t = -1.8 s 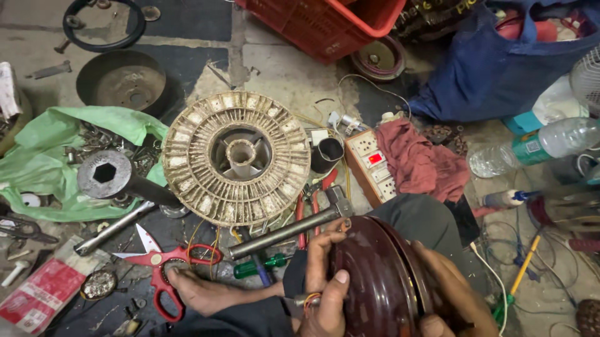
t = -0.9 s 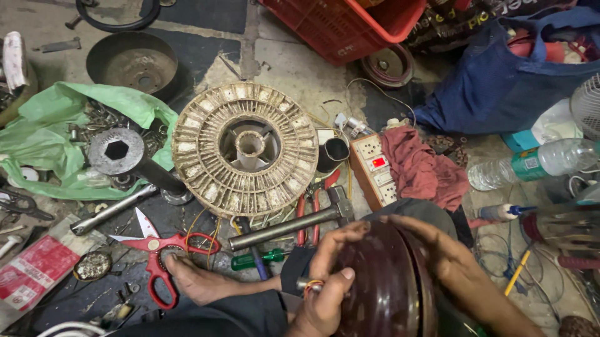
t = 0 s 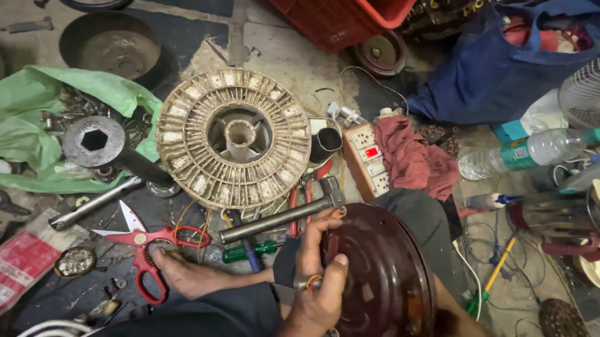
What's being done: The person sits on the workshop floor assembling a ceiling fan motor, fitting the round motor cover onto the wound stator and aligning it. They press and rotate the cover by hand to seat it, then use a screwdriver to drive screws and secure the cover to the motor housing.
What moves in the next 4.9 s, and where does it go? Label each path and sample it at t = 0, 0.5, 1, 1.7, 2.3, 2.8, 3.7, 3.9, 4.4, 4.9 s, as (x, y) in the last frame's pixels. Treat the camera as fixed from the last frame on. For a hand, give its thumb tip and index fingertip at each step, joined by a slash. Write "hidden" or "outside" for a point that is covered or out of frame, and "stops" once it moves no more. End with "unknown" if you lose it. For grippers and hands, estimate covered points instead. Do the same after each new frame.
maroon fan motor housing with stator and shaft: (377, 271) (380, 267) (328, 246) (310, 242) (248, 238) (179, 254) (292, 250) (321, 256) (314, 265) (310, 263)
round maroon motor cover: (424, 271) (432, 267) (374, 252) (397, 257) (457, 257) (406, 239) (349, 237) (364, 237) (353, 231) (348, 233)
left hand: (341, 261)/(338, 225) (346, 256)/(334, 217) (294, 223)/(303, 194) (284, 215)/(314, 213) (254, 225)/(282, 224) (165, 240)/(195, 220) (251, 227)/(249, 193) (275, 237)/(269, 200) (276, 250)/(270, 210) (274, 250)/(267, 209)
right hand: (430, 280)/(381, 240) (461, 287)/(399, 249) (409, 256)/(364, 221) (452, 218)/(413, 223) (500, 241)/(473, 237) (420, 198)/(391, 190) (321, 224)/(296, 228) (326, 227)/(303, 235) (332, 223)/(304, 235) (342, 217)/(313, 218)

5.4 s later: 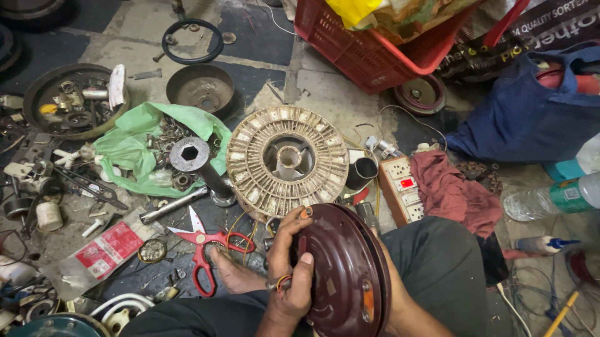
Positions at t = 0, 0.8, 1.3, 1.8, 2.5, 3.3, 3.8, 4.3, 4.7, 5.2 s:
maroon fan motor housing with stator and shaft: (337, 271) (340, 270) (338, 270) (339, 260) (331, 259) (324, 219) (306, 166) (303, 163) stops
left hand: (309, 259)/(307, 220) (316, 252)/(313, 220) (339, 257)/(313, 217) (268, 238)/(286, 221) (279, 238)/(282, 220) (273, 195)/(271, 181) (261, 147)/(257, 138) (240, 158)/(239, 157) (137, 264)/(136, 261) (185, 269)/(187, 265)
right hand: (375, 235)/(343, 238) (376, 241)/(346, 241) (384, 245)/(357, 240) (397, 232)/(364, 233) (385, 226)/(364, 222) (369, 189)/(352, 193) (346, 141)/(340, 150) (348, 138)/(342, 148) (337, 217)/(338, 214) (300, 262)/(295, 257)

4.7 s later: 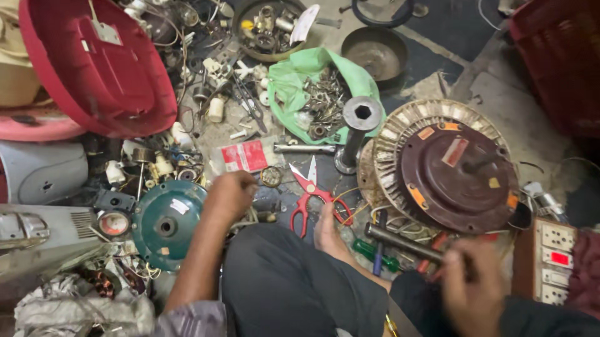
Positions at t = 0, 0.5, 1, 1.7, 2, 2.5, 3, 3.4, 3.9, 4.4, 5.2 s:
left hand: (255, 184)/(255, 181) (279, 208)/(281, 205) (349, 234)/(347, 229) (440, 231)/(389, 151) (438, 238)/(388, 152) stops
right hand: (459, 251)/(461, 248) (392, 268)/(388, 261) (392, 283)/(397, 258) (474, 232)/(472, 224) (471, 234)/(470, 224) (470, 234)/(471, 222) (469, 236)/(469, 223) (471, 233)/(475, 223) stops

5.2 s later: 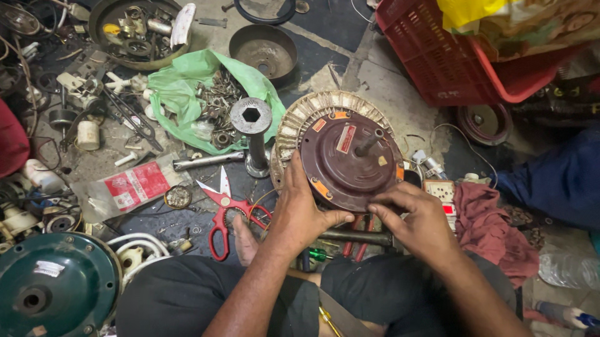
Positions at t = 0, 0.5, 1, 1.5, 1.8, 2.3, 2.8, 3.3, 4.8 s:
yellow-handled screwdriver: (329, 321) (329, 321) (329, 321) (329, 321) (329, 321) (329, 321) (329, 321) (329, 321) (445, 215)
left hand: (352, 220)/(291, 148) (351, 220)/(291, 148) (351, 221)/(291, 148) (351, 222)/(289, 151) (352, 222)/(290, 151) (352, 222)/(289, 151) (351, 221)/(290, 151) (364, 234)/(372, 197) (350, 217)/(289, 148)
right hand: (374, 210)/(375, 201) (376, 210)/(376, 200) (375, 211)/(375, 200) (376, 212)/(376, 201) (375, 213)/(377, 202) (377, 213)/(375, 201) (377, 212)/(378, 201) (373, 225)/(376, 217) (418, 206)/(405, 197)

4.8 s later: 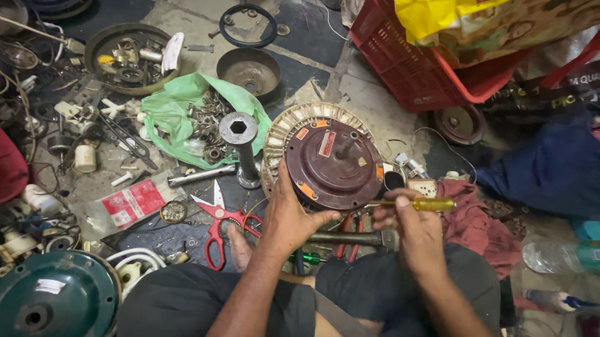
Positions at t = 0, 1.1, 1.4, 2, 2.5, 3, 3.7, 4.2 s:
yellow-handled screwdriver: (420, 204) (376, 186) (411, 182) (387, 253) (423, 204) (384, 188) (385, 182) (394, 175)
left hand: (338, 217)/(277, 157) (340, 216)/(278, 157) (346, 218)/(296, 161) (367, 261)/(359, 256) (340, 219)/(298, 169) (342, 218)/(279, 160) stops
right hand: (400, 201)/(388, 195) (362, 198)/(365, 190) (409, 175)/(398, 174) (410, 263)/(407, 248) (417, 214)/(416, 205) (373, 198)/(375, 183) (369, 194)/(369, 181) (388, 176)/(386, 172)

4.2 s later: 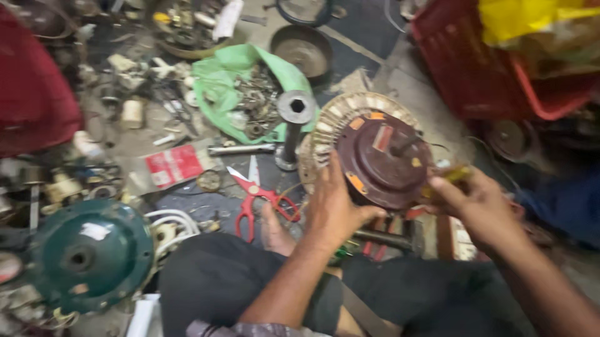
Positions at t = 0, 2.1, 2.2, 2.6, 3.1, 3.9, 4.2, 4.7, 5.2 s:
yellow-handled screwdriver: (443, 183) hidden hidden (359, 308) stops
thin steel rod: hidden (175, 60) (229, 60) (437, 222) (435, 198) (411, 198) (425, 193) (429, 193) (418, 195)
left hand: (382, 216)/(327, 149) (155, 32)/(166, 40) (187, 44)/(199, 53) (394, 213)/(378, 210) (384, 218)/(327, 152) (388, 215)/(328, 152) (386, 216)/(327, 151) (383, 215)/(326, 151) (381, 214)/(327, 150)

